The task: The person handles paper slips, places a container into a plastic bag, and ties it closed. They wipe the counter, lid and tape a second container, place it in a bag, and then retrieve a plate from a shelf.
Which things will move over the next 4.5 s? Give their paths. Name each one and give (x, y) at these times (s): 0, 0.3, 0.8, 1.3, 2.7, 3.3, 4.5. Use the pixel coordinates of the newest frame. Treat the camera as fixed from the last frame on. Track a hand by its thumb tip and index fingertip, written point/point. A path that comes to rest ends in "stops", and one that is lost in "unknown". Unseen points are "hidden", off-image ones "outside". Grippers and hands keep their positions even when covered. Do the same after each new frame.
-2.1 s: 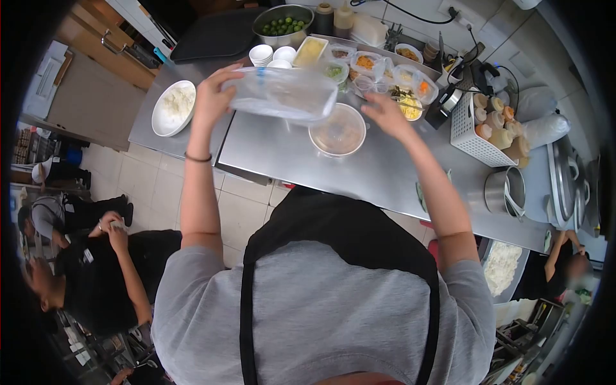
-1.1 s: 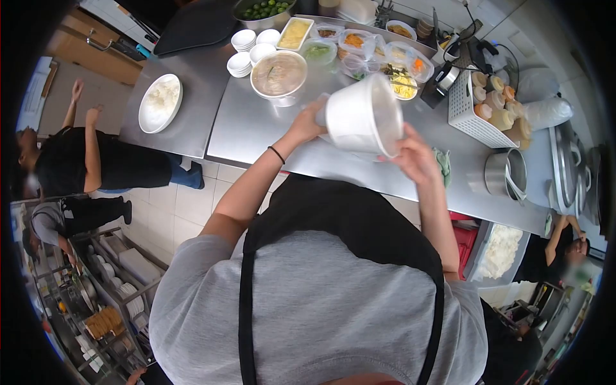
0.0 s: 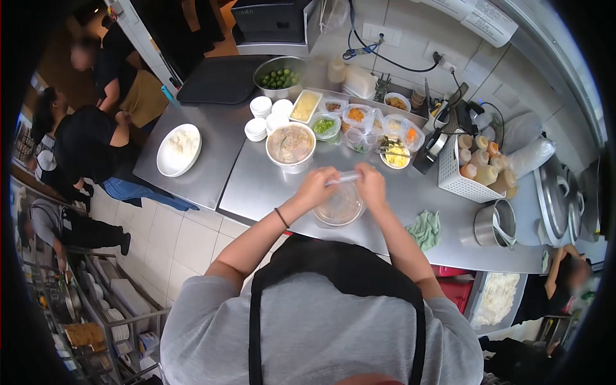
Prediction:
clear plastic bag: (339, 194) (341, 193) (341, 198) (310, 193) (322, 188) (331, 194) (338, 194)
left hand: (336, 181)/(335, 176) (305, 192)/(302, 188) (288, 169)/(285, 165) (260, 166)/(258, 147) (331, 180)/(331, 178) (342, 193)/(340, 171) (342, 196)/(346, 188)
right hand: (360, 177)/(358, 168) (375, 190)/(382, 188) (409, 170)/(408, 170) (324, 197)/(325, 186) (336, 201)/(338, 183) (317, 194)/(316, 185) (352, 203)/(350, 206)

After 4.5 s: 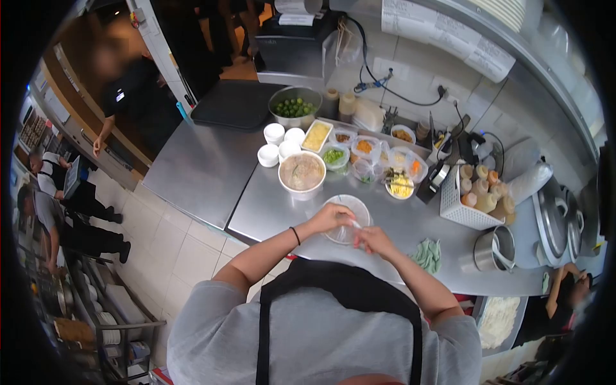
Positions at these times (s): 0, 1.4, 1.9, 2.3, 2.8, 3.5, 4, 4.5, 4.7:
left hand: (349, 223)/(354, 216) (346, 226)/(346, 223) (347, 223)/(348, 220) (352, 212)/(353, 210) (353, 207)/(352, 204) (353, 208)/(356, 198) (353, 201)/(354, 201) (350, 212)/(346, 214) (349, 215)/(347, 215)
right hand: (358, 230)/(356, 233) (372, 208)/(370, 213) (347, 206)/(346, 202) (360, 212)/(359, 211) (357, 206)/(357, 204) (357, 207)/(356, 205) (360, 201)/(361, 200) (354, 200)/(354, 200) (356, 198)/(356, 200)

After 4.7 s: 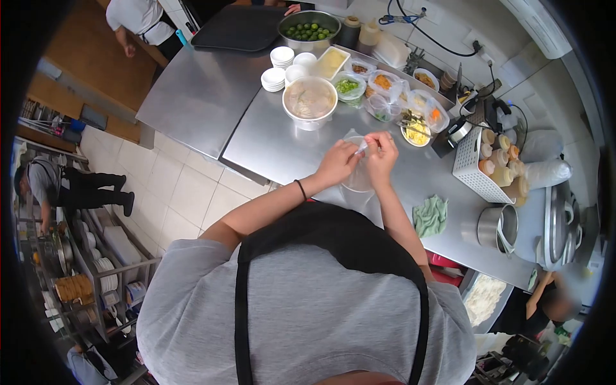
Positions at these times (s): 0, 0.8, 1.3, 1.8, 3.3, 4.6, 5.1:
clear plastic bag: (357, 164) (358, 173) (272, 154) (263, 115) stops
lidded white food container: (358, 164) (358, 164) (267, 151) (263, 118) stops
small clear garnish packet: (379, 109) (379, 109) (377, 107) (349, 118) (349, 118) hidden hidden
printed paper slip: hidden hidden hidden hidden (460, 165) outside outside
printed paper slip: hidden hidden hidden hidden (451, 129) outside outside
left hand: (359, 154)/(356, 153) (358, 166)/(357, 159) (261, 140)/(260, 138) (245, 98)/(227, 83) (459, 154)/(459, 128) outside unknown
right hand: (369, 136)/(369, 137) (370, 145)/(368, 147) (376, 119)/(381, 108) outside unknown

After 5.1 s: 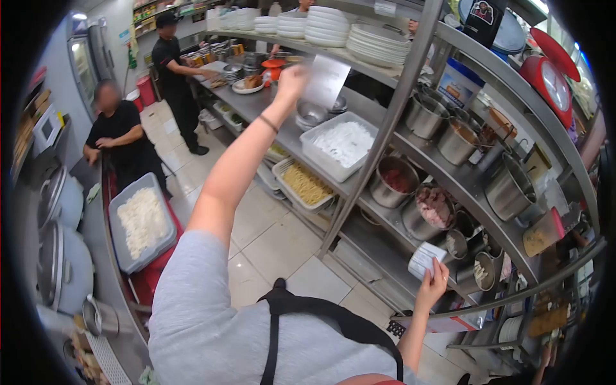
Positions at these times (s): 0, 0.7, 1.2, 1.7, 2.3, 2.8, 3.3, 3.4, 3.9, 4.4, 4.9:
printed paper slip: (324, 81) (407, 17) hidden hidden hidden hidden hidden hidden hidden (387, 8) (387, 8)
printed paper slip: (426, 261) (466, 281) (506, 333) (518, 367) (522, 354) (517, 360) hidden hidden hidden hidden hidden
left hand: (311, 72)/(311, 69) (396, 7)/(396, 5) (453, 151)/(457, 144) (515, 350)/(520, 347) unknown
right hand: (429, 269)/(436, 257) (466, 288)/(472, 282) (495, 340)/(508, 336) (509, 377)/(517, 372) (523, 359)/(526, 355) (517, 360)/(518, 354) (520, 337)/(524, 336) (522, 315)/(526, 313) (421, 156)/(420, 148) (346, 44)/(346, 39) (404, 39)/(406, 43)

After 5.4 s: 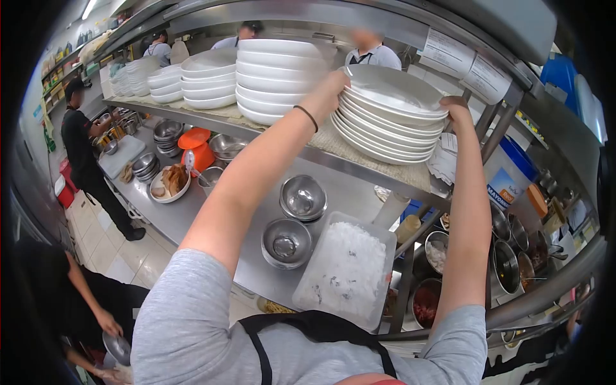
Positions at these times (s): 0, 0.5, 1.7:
white plates: (395, 91) (400, 91) outside
left hand: (350, 78)/(353, 76) (350, 70)/(348, 69) outside
right hand: (438, 99)/(439, 101) (448, 98)/(444, 94) outside/(182, 384)

